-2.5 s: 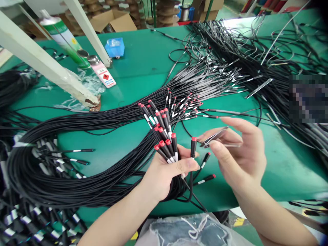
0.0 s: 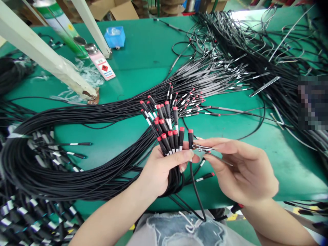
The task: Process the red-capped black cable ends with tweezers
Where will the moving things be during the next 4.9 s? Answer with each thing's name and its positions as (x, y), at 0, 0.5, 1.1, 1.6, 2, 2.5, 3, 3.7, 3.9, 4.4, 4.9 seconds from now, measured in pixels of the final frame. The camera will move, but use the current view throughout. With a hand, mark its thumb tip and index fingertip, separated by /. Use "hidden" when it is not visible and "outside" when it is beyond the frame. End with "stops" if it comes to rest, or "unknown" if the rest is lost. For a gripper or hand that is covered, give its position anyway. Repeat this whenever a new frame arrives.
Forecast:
metal clipper-style tweezers: (207, 150) (205, 152) (202, 152) (210, 138) (207, 141) (230, 138) (220, 135) (204, 150) (203, 150) (202, 151) (204, 147)
left hand: (197, 152)/(190, 150) (197, 151)/(188, 149) (197, 153)/(187, 148) (202, 155)/(193, 155) (209, 162)/(200, 150) (200, 154)/(198, 152) (199, 151)/(193, 153) (195, 150)/(190, 148) (196, 150)/(189, 148) (196, 152)/(192, 149) (191, 149)/(192, 147)
right hand: (205, 158)/(213, 150) (201, 164)/(219, 149) (199, 162)/(207, 150) (206, 137)/(197, 137) (200, 139)/(191, 149) (271, 143)/(234, 171) (206, 136)/(201, 144) (201, 161)/(213, 147) (200, 160)/(209, 148) (200, 157)/(206, 150) (202, 157)/(218, 143)

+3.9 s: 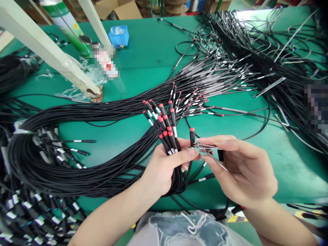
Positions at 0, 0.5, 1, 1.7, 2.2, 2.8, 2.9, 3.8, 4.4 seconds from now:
bundle of red-capped black cables: (166, 131) (166, 132) (165, 130) (170, 131) (180, 138) (166, 132) (166, 131) (166, 131) (171, 132)
metal clipper-style tweezers: (208, 149) (207, 150) (210, 146) (211, 146) (220, 140) (225, 141) (226, 135) (208, 150) (222, 137)
left hand: (201, 149)/(194, 147) (201, 150)/(197, 148) (195, 148)/(197, 146) (198, 146)/(200, 144) (213, 164)/(206, 157) (200, 147)/(198, 149) (198, 146)/(196, 147) (200, 149)/(194, 148) (201, 151)/(198, 149)
right hand: (204, 159)/(216, 146) (205, 156)/(212, 149) (206, 156)/(225, 142) (211, 153)/(224, 139) (204, 149)/(205, 156) (213, 143)/(208, 144) (224, 141)/(225, 116) (205, 157)/(213, 150) (214, 147)/(232, 121)

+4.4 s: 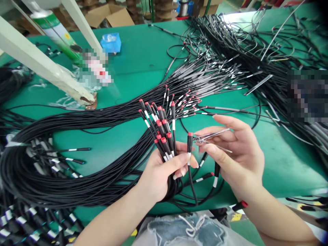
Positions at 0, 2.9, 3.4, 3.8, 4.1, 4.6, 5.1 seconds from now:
bundle of red-capped black cables: (163, 135) (156, 137) (156, 135) (157, 136) (158, 136) (159, 136) (165, 137)
metal clipper-style tweezers: (211, 137) (205, 145) (206, 146) (202, 149) stops
left hand: (193, 153)/(191, 151) (194, 156)/(187, 146) (189, 151)/(183, 150) (188, 151)/(186, 150) (190, 152)/(184, 151) (194, 154)/(187, 148) (197, 155)/(191, 152)
right hand: (205, 148)/(219, 122) (201, 157)/(191, 154) (207, 156)/(222, 139) (202, 159)/(216, 145) (201, 160)/(209, 149) (201, 163)/(213, 149) (202, 159)/(207, 146)

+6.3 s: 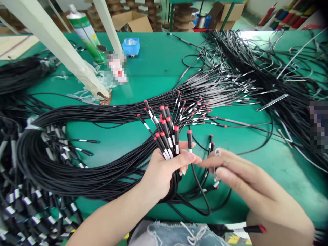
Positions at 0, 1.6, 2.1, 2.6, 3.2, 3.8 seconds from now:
bundle of red-capped black cables: (166, 135) (174, 140) (178, 143) (182, 144) (172, 140) (173, 140)
metal clipper-style tweezers: (216, 163) (211, 161) (219, 160) (238, 149) (213, 156) (212, 160)
left hand: (198, 153)/(192, 148) (211, 172)/(194, 159) (212, 167)/(204, 162) (214, 171)/(206, 170) (202, 156)/(199, 155) (204, 159)/(196, 158)
right hand: (212, 172)/(199, 170) (208, 172)/(223, 159) (220, 167)/(232, 149) (224, 150)/(223, 162) (204, 166)/(205, 178) (208, 168)/(225, 158)

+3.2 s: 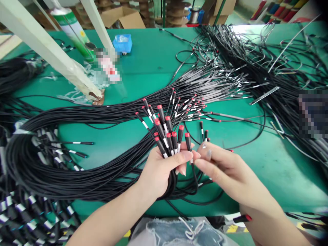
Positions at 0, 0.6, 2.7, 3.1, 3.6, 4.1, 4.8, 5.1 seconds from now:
bundle of red-capped black cables: (166, 137) (167, 137) (178, 137) (176, 139) (168, 134) stops
metal clipper-style tweezers: (207, 151) (206, 154) (233, 140) (215, 140) (205, 144) (201, 148) (202, 152) (201, 153)
left hand: (196, 151)/(193, 151) (198, 154)/(190, 153) (200, 155)/(203, 158) (204, 161)/(200, 156) (192, 149)/(190, 146) (192, 151)/(189, 151) (198, 155)/(187, 149) (197, 155)/(186, 149)
right hand: (198, 161)/(200, 173) (202, 163)/(217, 152) (223, 137)/(213, 141) (206, 140)/(201, 148) (204, 153)/(217, 139) (200, 160)/(208, 146) (199, 163)/(211, 150) (199, 163)/(205, 152)

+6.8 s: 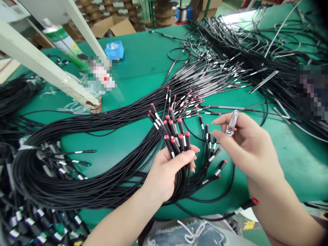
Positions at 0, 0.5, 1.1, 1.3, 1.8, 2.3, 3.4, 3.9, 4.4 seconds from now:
bundle of red-capped black cables: (174, 138) (172, 139) (163, 134) (163, 134) (164, 134) (161, 133) (168, 133) (167, 137) (164, 135)
metal clipper-style tweezers: (232, 123) (215, 137) (201, 144) (198, 145) (198, 142) (198, 143) (225, 137) (211, 137) (205, 143)
left hand: (196, 149)/(197, 150) (203, 155)/(197, 152) (191, 147)/(183, 147) (190, 146)/(184, 146) (192, 147)/(185, 146) (187, 144)/(185, 146) (187, 143)/(191, 142) (195, 148)/(189, 152) (191, 146)/(188, 148)
right hand: (213, 131)/(214, 128) (204, 135)/(198, 146) (200, 155)/(210, 136) (199, 156)/(206, 138) (201, 151)/(206, 140) (201, 152)/(208, 138) (217, 138)/(209, 140) (194, 144)/(199, 156) (190, 150)/(196, 161)

